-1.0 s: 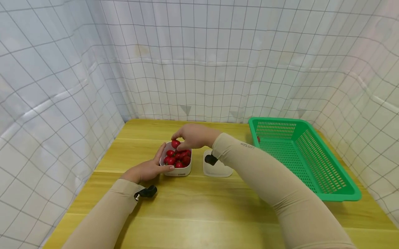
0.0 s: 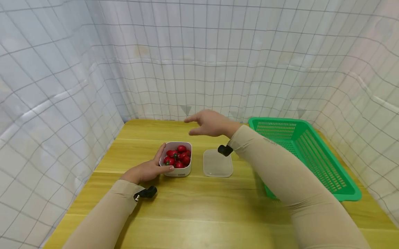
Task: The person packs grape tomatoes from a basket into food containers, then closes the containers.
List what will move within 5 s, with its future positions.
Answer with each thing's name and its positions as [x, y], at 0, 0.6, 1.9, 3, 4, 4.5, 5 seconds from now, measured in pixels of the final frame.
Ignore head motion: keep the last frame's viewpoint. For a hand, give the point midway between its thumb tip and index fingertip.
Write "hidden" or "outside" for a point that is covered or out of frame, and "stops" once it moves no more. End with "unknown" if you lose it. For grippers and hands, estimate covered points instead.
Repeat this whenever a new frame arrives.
right hand: [182, 128] [250, 125] [250, 142] stops

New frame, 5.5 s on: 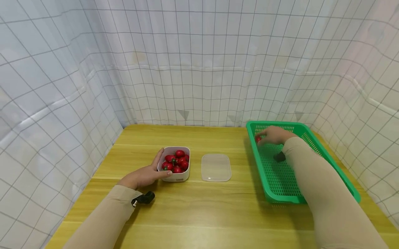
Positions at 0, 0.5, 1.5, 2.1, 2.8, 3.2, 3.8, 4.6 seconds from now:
red grape tomato: [258, 139] [258, 120] [187, 138] [172, 152] [170, 157] stops
right hand: [249, 140] [248, 123] [179, 141] [165, 155] [163, 159] stops

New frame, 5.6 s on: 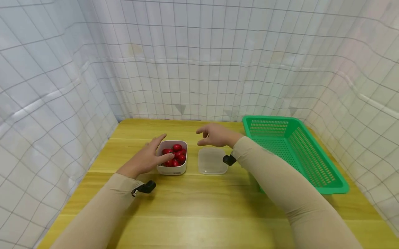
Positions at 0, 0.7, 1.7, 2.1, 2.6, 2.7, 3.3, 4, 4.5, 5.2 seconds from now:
translucent square plastic lid: [213, 161] [213, 161] [213, 161] [213, 161] [213, 160] [213, 159] [214, 159] [212, 153] [210, 142] [202, 139]
left hand: [164, 145] [200, 150] [201, 160] [196, 165] [195, 166] [194, 167] [196, 164] [195, 152] [198, 141] [189, 134]
right hand: [190, 139] [210, 150] [215, 160] [217, 163] [217, 163] [217, 164] [216, 163] [213, 149] [211, 137] [205, 130]

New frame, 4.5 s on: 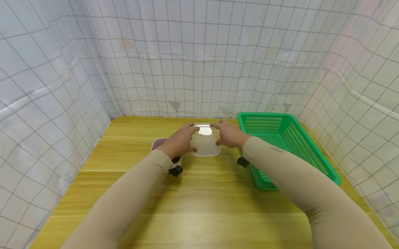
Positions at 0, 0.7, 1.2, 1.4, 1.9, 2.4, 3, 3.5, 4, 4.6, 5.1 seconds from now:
translucent square plastic lid: [206, 140] [198, 136] [193, 135] [191, 135] [187, 134] [182, 132] [177, 131] [173, 130] [169, 131] [166, 132] [165, 134]
left hand: [193, 138] [185, 131] [179, 127] [176, 127] [170, 124] [165, 129] [160, 129] [156, 129] [151, 130] [149, 132] [148, 134]
right hand: [206, 135] [200, 128] [196, 123] [195, 122] [189, 123] [184, 125] [181, 126] [178, 127] [175, 129] [172, 131] [171, 133]

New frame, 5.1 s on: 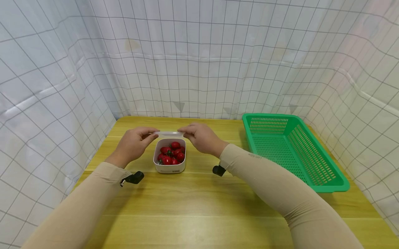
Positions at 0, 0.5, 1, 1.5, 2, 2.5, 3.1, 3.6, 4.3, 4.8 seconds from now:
translucent square plastic lid: [169, 134] [168, 137] [168, 141] [168, 144] [169, 146] [169, 148] stops
left hand: [152, 134] [151, 137] [151, 143] [152, 148] [152, 152] [152, 154] [152, 157] [152, 159] [152, 160] [155, 152]
right hand: [175, 134] [173, 138] [172, 143] [173, 149] [174, 152] [174, 155] [173, 157] [173, 158] [172, 155] [173, 148]

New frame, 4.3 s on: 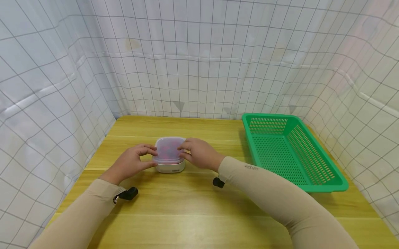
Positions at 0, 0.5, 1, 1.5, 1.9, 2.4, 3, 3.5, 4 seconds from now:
left hand: [152, 159] [155, 151] [155, 152] [155, 154] [156, 153] stops

